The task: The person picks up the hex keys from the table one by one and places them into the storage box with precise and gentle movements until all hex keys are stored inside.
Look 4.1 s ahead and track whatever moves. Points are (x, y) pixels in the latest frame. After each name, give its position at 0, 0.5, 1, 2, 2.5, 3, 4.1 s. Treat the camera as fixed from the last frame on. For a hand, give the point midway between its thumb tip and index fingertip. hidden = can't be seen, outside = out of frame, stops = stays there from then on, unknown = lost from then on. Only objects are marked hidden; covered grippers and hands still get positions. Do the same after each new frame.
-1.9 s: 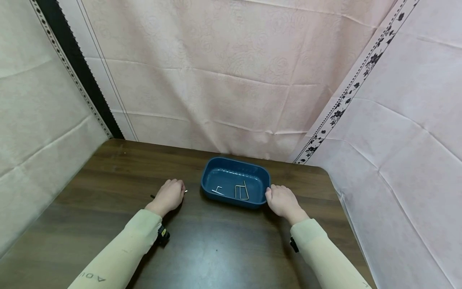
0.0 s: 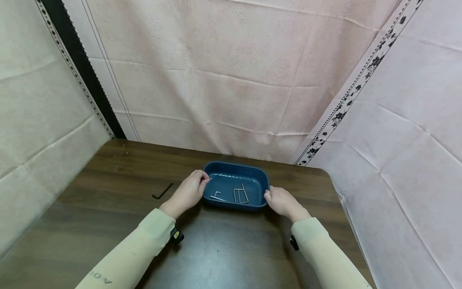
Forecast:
small silver hex key: (209, 180) (213, 180) (226, 193) stops
black hex key: (164, 192) (164, 192) (164, 192) (164, 192) (167, 188) (169, 190) (207, 182)
left hand: (207, 181) (211, 181) (211, 183) (170, 188) (164, 192) (162, 195) (207, 178)

